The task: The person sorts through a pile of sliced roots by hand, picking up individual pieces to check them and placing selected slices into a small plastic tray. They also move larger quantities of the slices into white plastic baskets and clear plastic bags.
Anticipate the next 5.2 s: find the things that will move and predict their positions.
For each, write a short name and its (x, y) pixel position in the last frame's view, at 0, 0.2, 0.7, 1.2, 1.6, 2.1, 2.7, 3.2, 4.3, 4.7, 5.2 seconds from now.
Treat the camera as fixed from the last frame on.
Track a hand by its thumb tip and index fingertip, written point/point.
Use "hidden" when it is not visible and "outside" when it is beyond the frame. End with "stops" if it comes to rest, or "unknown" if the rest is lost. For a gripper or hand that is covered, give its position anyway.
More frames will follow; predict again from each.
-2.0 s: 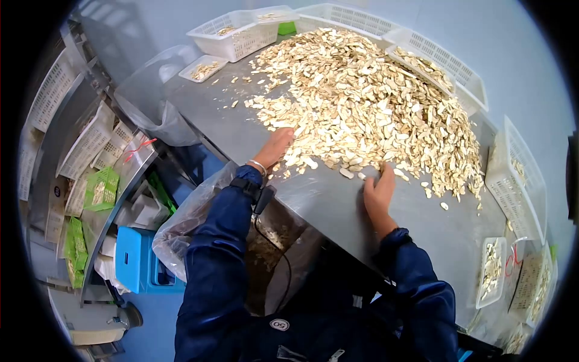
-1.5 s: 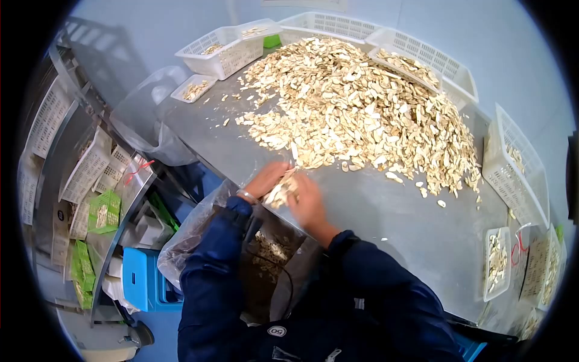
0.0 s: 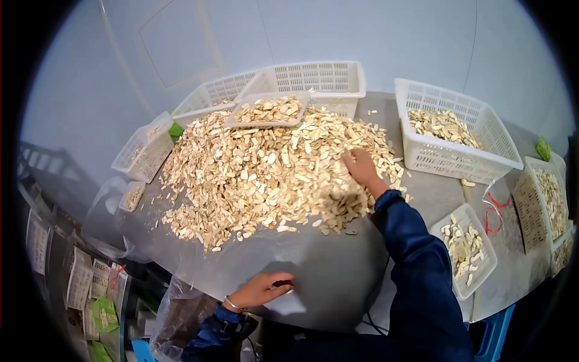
loose heap of root slices: (337, 188) (319, 210) (309, 236) (319, 261) stops
left hand: (290, 289)/(293, 281) (313, 289)/(316, 283) (291, 256)/(285, 237) (295, 283)/(293, 267) (274, 294)/(269, 282) (257, 291)/(250, 282) stops
right hand: (343, 155)/(351, 154) (336, 182)/(340, 176) (306, 221)/(308, 199) (332, 250)/(333, 244) (349, 222)/(353, 221) (347, 193)/(353, 190) (356, 186)/(361, 183) (363, 186)/(365, 185) (375, 206)/(378, 202) (390, 188)/(386, 191) (332, 201)/(339, 200)

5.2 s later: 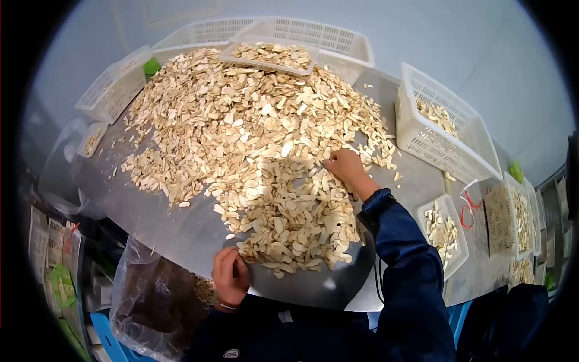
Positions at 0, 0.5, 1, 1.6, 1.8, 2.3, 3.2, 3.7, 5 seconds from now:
handful of root slices: (377, 172) (361, 171) (369, 197) (328, 202) (339, 196) (344, 198) (346, 194) (352, 190) (373, 215)
left hand: (239, 258)/(236, 251) (237, 258)/(235, 252) (238, 258)/(237, 251) (237, 262)/(234, 253) (237, 262)/(234, 253) (238, 263)/(235, 253) (237, 263)/(235, 253) (238, 263)/(235, 253) (318, 212)/(320, 208)
right hand: (327, 162)/(333, 164) (353, 166)/(355, 170) (363, 184)/(359, 185) (324, 207)/(322, 202) (330, 199)/(333, 204) (336, 199)/(336, 203) (346, 190)/(333, 183) (351, 184)/(337, 179) (378, 212)/(366, 206)

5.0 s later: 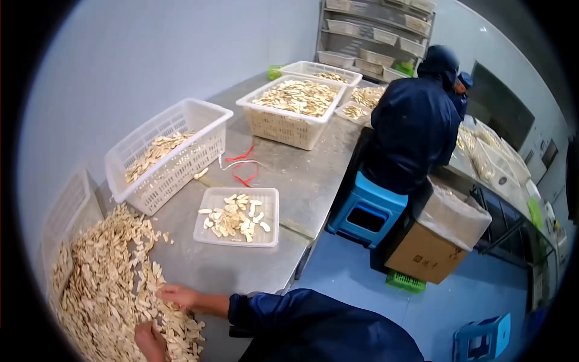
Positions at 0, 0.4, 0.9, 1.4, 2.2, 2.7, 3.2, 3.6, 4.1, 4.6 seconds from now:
handful of root slices: (165, 293) (169, 308) (170, 307) (165, 303) (167, 304) (167, 301) (170, 292) (173, 284) (170, 298) (174, 291)
left hand: (152, 328)/(150, 325) (150, 311)/(147, 306) (156, 303)/(152, 298) (155, 308)/(153, 301) (134, 324)/(133, 321) (147, 329)/(146, 330) (167, 320)/(163, 315) (154, 312)/(155, 309) (153, 299)/(153, 298) (157, 301)/(155, 298)
right hand: (159, 291)/(158, 294) (165, 315)/(164, 313) (164, 310)/(163, 306) (160, 304)/(161, 309) (162, 309)/(163, 310) (159, 295)/(157, 295) (162, 294)/(162, 295) (165, 286)/(163, 287) (159, 291)/(159, 295) (163, 281)/(161, 284)

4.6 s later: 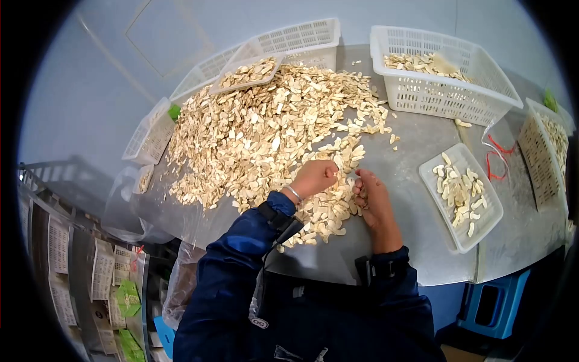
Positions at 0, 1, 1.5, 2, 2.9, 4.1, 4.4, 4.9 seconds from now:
handful of root slices: (362, 190) (360, 184) (360, 186) (361, 186) (361, 186) (350, 191) stops
left hand: (333, 177)/(333, 173) (342, 177)/(346, 169) (342, 178)/(344, 175) (340, 175)/(340, 174) (331, 176)/(333, 174) (319, 186)/(320, 183) (311, 204)/(312, 196) (305, 197)/(311, 189)
right hand: (362, 173)/(357, 173) (349, 178)/(354, 176) (348, 177)/(345, 182) (343, 180)/(342, 179) (347, 179)/(346, 178) (337, 186)/(335, 184) (333, 188)/(331, 191) (333, 190)/(332, 191)

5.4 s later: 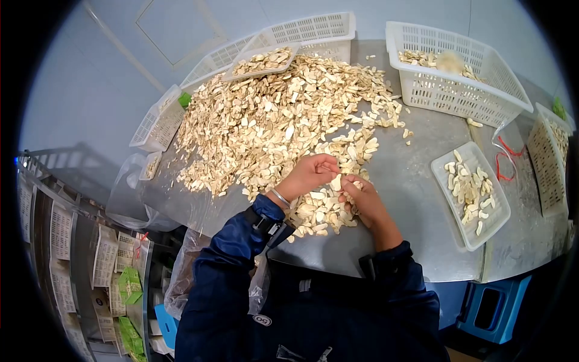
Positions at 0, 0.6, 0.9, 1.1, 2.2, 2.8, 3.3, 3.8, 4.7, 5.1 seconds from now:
handful of root slices: (356, 186) (357, 185) (364, 183) (365, 189) (365, 185) (360, 186) (368, 183) (390, 173) hidden hidden
left hand: (333, 175)/(337, 165) (335, 181)/(340, 171) (327, 175)/(330, 169) (329, 161)/(328, 161) (364, 154)/(364, 150) (356, 171)/(357, 167) (355, 165)/(354, 158) (374, 161)/(379, 170) (372, 170)/(388, 178) (373, 170)/(385, 173)
right hand: (343, 182)/(340, 183) (345, 182)/(343, 182) (351, 179)/(349, 180) (367, 169)/(361, 171) (367, 167)/(364, 165) (362, 170)/(357, 169) (367, 179)/(365, 167) (403, 161)/(391, 159) (371, 179)/(373, 175) (369, 179)/(372, 172)

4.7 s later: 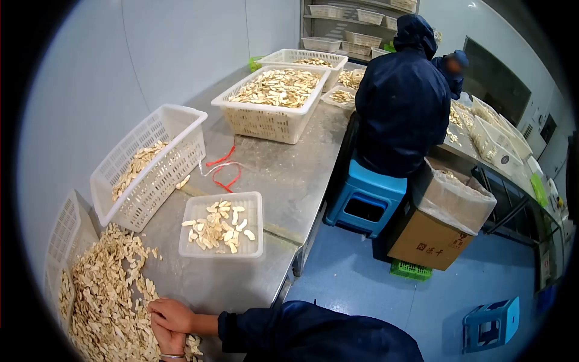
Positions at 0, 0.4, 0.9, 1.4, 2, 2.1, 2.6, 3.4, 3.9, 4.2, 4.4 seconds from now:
loose heap of root slices: (185, 342) (185, 342) (185, 342) (185, 342) (185, 342) (185, 342) (185, 342) (164, 341) (159, 340) stops
handful of root slices: hidden hidden (163, 329) (83, 340) hidden hidden hidden hidden hidden hidden hidden
left hand: (153, 308)/(163, 301) (154, 307)/(160, 299) (149, 326)/(153, 321) unknown
right hand: (156, 315)/(155, 311) (155, 316)/(153, 310) (154, 313)/(147, 307) (150, 307)/(145, 296) (150, 308)/(147, 301) (150, 305)/(146, 299) (151, 311)/(148, 308) (171, 349)/(159, 337) (172, 355)/(169, 353) (167, 344)/(160, 342) (164, 347)/(157, 345)

